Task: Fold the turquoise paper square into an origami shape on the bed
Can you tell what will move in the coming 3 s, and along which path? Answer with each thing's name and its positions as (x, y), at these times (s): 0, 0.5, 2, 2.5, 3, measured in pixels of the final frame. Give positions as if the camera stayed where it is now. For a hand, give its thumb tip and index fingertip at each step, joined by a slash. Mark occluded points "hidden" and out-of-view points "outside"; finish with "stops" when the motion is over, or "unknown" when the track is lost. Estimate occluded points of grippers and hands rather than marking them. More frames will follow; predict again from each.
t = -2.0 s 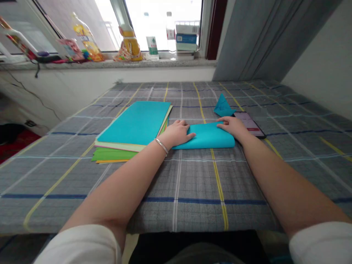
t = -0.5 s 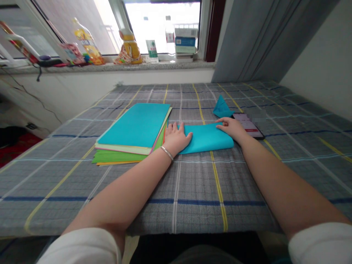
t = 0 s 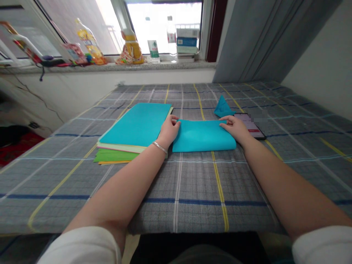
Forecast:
turquoise paper sheet: (204, 136) (205, 138) (207, 123) (203, 116) (203, 126)
left hand: (178, 122)/(178, 120) (178, 129)/(178, 128) (185, 127)/(181, 124) (179, 126)/(175, 122) unknown
right hand: (220, 125)/(218, 122) (219, 127)/(217, 123) (229, 115)/(232, 111) (239, 108)/(228, 107) (215, 130)/(215, 134)

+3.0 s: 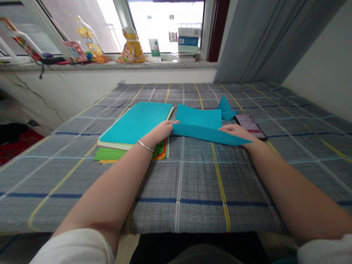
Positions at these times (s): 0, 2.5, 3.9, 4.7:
turquoise paper sheet: (205, 126) (201, 126) (204, 133) (203, 135)
right hand: (216, 130)/(216, 134) (217, 131)/(220, 132) (222, 123)/(226, 114) (222, 124)/(221, 116)

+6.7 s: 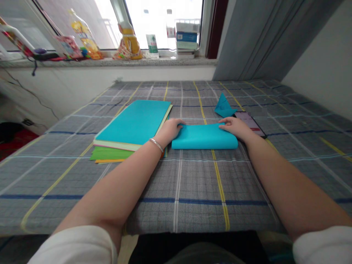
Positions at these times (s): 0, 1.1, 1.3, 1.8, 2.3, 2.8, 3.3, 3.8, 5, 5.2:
left hand: (181, 127)/(185, 124) (196, 136)/(189, 130) (197, 137)/(191, 128) (205, 143)/(193, 128) (202, 142)/(201, 131) (214, 154)/(202, 131) (216, 152)/(206, 131) (215, 154)/(206, 131) (204, 158)/(201, 131) (195, 158)/(196, 132)
right hand: (219, 127)/(218, 124) (219, 127)/(218, 124) (219, 127)/(219, 124) (219, 128)/(218, 124) (219, 128)/(218, 124) (219, 128)/(218, 124) (219, 127)/(218, 124) (220, 126)/(219, 120) (215, 158)/(221, 149) (220, 157)/(228, 150)

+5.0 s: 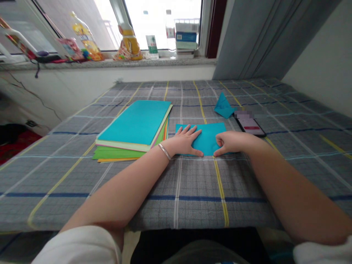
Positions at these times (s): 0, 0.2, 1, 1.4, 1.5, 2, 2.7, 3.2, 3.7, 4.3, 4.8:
turquoise paper sheet: (203, 139) (203, 139) (203, 140) (202, 139) (202, 139) (201, 129) (201, 126) (200, 124) stops
left hand: (204, 157)/(201, 130) (195, 157)/(196, 131) (178, 159)/(184, 132) (191, 158)/(189, 133) (194, 158)/(194, 135) (195, 142)/(195, 142) (199, 136)/(195, 137) (191, 131)/(190, 135) (188, 130)/(188, 133) (190, 134)/(191, 134) (199, 137)/(197, 137)
right hand: (215, 156)/(221, 148) (220, 156)/(227, 149) (235, 155)/(233, 147) (221, 157)/(216, 154) (214, 155)/(209, 153) (205, 141)/(203, 141) (208, 135)/(207, 135) (220, 128)/(219, 128) (228, 122)/(228, 122) (207, 135)/(207, 135) (203, 137)/(203, 139)

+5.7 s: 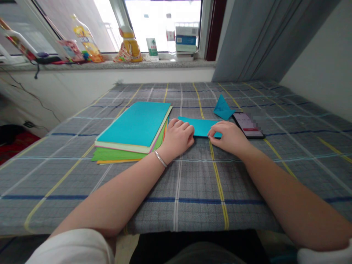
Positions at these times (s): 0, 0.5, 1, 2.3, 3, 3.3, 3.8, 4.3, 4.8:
turquoise paper sheet: (200, 128) (200, 127) (200, 127) (198, 129) (199, 131) (199, 133) (199, 134) (205, 136) (199, 138)
left hand: (191, 135)/(191, 136) (188, 135)/(188, 136) (181, 134)/(181, 134) (184, 139)/(184, 139) (188, 142)/(188, 143) (188, 145)/(197, 137) (183, 136)/(178, 130) (181, 133)/(182, 130) (188, 129)/(189, 127)
right hand: (212, 136)/(212, 139) (216, 136)/(215, 138) (221, 136)/(221, 137) (223, 138)/(218, 136) (218, 131)/(219, 129) (218, 134)/(219, 126) (218, 133)/(222, 133) (221, 128)/(222, 122) (212, 125)/(210, 119)

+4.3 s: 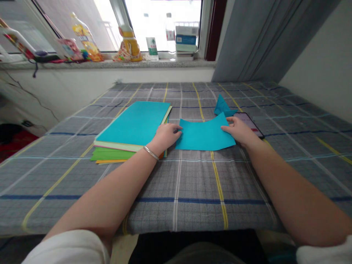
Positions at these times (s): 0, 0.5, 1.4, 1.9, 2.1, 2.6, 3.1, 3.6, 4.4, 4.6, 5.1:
turquoise paper sheet: (204, 136) (198, 138) (198, 132) (199, 136) (200, 139) (203, 131) (211, 119) (210, 120) (203, 132) (202, 133) (202, 136)
left hand: (180, 132)/(182, 129) (188, 129)/(189, 126) (191, 132)/(187, 135) (191, 131)/(187, 135) (191, 131)/(188, 134) (186, 125)/(184, 124) (193, 132)/(191, 128) (188, 129)/(190, 126) (187, 137)/(180, 140) (187, 135)/(183, 125) (187, 133)/(184, 127)
right hand: (220, 128)/(221, 122) (212, 124)/(209, 119) (207, 131)/(205, 124) (209, 126)/(211, 121) (208, 129)/(212, 132) (216, 122)/(222, 127) (225, 114)/(231, 119) (218, 121)/(218, 120) (215, 132)/(218, 140) (212, 130)/(216, 137) (212, 132)/(216, 131)

